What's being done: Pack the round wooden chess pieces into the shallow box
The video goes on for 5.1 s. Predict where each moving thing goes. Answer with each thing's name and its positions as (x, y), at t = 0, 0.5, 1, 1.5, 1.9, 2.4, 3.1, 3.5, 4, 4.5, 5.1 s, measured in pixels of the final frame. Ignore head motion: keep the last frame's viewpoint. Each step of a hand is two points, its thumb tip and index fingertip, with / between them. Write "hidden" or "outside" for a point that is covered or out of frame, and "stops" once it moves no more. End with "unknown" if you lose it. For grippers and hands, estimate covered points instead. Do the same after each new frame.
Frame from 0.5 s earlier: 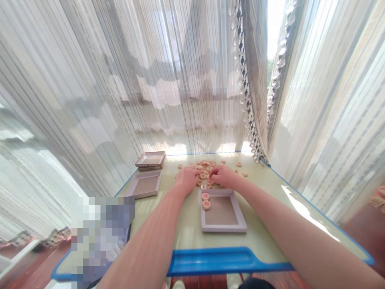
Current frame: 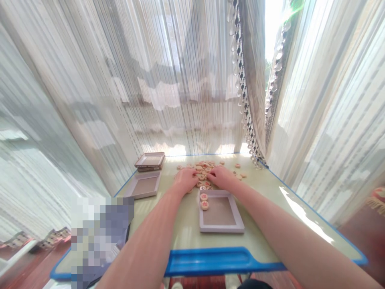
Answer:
left hand: (197, 177)/(198, 175) (192, 174)/(197, 170) (195, 183)/(193, 187) (193, 177)/(193, 181) (198, 179)/(195, 180) (198, 177)/(196, 179) (191, 176)/(192, 176) (193, 176)/(192, 177) (190, 175)/(196, 173) (190, 171)/(188, 169) (190, 173)/(188, 180)
right hand: (208, 175)/(211, 180) (209, 174)/(206, 175) (208, 176)/(209, 176) (210, 170)/(212, 178) (212, 169)/(213, 175) (229, 171)/(226, 172) (213, 173)/(213, 174) (211, 172)/(211, 174) (217, 174)/(215, 174) (217, 172)/(215, 171) (221, 172)/(221, 171)

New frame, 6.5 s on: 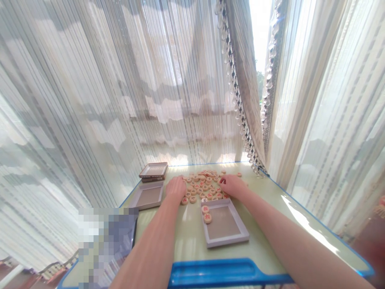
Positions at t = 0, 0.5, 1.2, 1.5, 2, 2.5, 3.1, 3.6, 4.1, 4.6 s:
left hand: (181, 181)/(183, 180) (183, 182)/(186, 182) (185, 178)/(187, 174) (195, 185)/(196, 186) (194, 186)/(197, 187) (194, 184)/(197, 184) (192, 179)/(193, 180) (193, 179)/(195, 179) (192, 176)/(193, 175) (191, 182)/(192, 184)
right hand: (222, 183)/(221, 183) (223, 184)/(222, 183) (218, 184)/(219, 184) (216, 184)/(218, 186) (221, 183)/(219, 181) (230, 181)/(229, 180) (231, 182)/(229, 181) (232, 182)/(227, 179) (229, 181)/(225, 179) (209, 174)/(207, 173)

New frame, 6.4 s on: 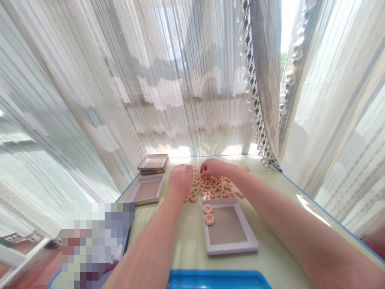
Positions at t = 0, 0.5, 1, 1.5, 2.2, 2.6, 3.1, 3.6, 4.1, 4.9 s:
round wooden chess piece: hidden hidden hidden hidden hidden hidden (212, 166) (208, 157) (214, 199) (225, 207)
left hand: (190, 167)/(191, 174) (200, 173)/(203, 176) (205, 177)/(207, 181) (205, 177)/(203, 183) (204, 180)/(205, 181) (204, 180)/(205, 180) (201, 175)/(204, 172) (197, 174)/(200, 174) (194, 176)/(197, 178) (201, 197)/(201, 201)
right hand: (203, 176)/(201, 175) (214, 168)/(213, 167) (218, 172)/(214, 171) (207, 172)/(202, 168) (218, 174)/(215, 171) (217, 171)/(214, 169) (212, 169)/(210, 169) (211, 163)/(207, 161) (218, 201)/(213, 200) (228, 213)/(225, 206)

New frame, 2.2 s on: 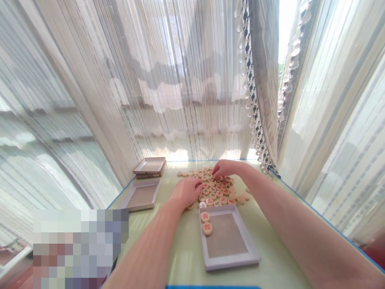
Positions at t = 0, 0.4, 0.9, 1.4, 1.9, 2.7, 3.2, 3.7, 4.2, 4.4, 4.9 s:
round wooden chess piece: hidden hidden (211, 171) (207, 162) (213, 208) (225, 217) (221, 208) (208, 216) stops
left hand: (202, 185)/(203, 186) (203, 186)/(203, 186) (200, 180)/(203, 177) (195, 180)/(198, 180) (193, 181)/(196, 184) (199, 204)/(199, 208) stops
right hand: (217, 179)/(213, 177) (216, 177)/(213, 175) (211, 175)/(209, 174) (209, 168)/(206, 166) (217, 209)/(212, 207) (227, 222)/(224, 214) (222, 210)/(219, 206) (210, 219)/(205, 216) (207, 217)/(205, 215) (207, 216)/(206, 215) (212, 229)/(214, 227)

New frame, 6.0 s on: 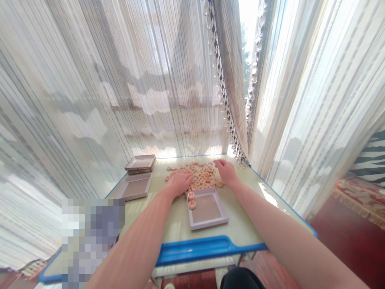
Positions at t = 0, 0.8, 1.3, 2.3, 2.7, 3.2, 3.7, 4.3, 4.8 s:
round wooden chess piece: hidden hidden hidden (203, 181) (206, 197) (203, 196) stops
left hand: (193, 176)/(194, 179) (190, 175)/(189, 177) (194, 175)/(192, 174) (190, 185)/(191, 186) (188, 194)/(189, 197) (187, 192)/(186, 195) (186, 188)/(184, 191) stops
right hand: (216, 162)/(212, 165) (206, 171)/(205, 177) (203, 176)/(200, 173) (203, 182)/(203, 179) (206, 199)/(207, 196) (204, 197)/(204, 195) (202, 198)/(201, 196) (203, 199)/(202, 199) (204, 198)/(200, 196)

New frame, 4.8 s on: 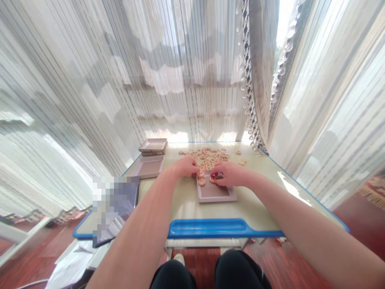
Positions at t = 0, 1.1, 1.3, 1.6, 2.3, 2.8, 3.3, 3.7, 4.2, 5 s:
round wooden chess piece: (213, 179) (202, 182) stops
round wooden chess piece: hidden hidden hidden hidden hidden hidden hidden (220, 165) (210, 183) (207, 188)
right hand: (216, 181)/(211, 179) (208, 185)/(203, 183) (208, 184)/(204, 182) (212, 185)/(210, 186) (228, 159)/(225, 160) (225, 164)/(220, 166) (222, 165)/(220, 166) (220, 164)/(221, 165) (211, 189)/(216, 183) (214, 188)/(212, 188)

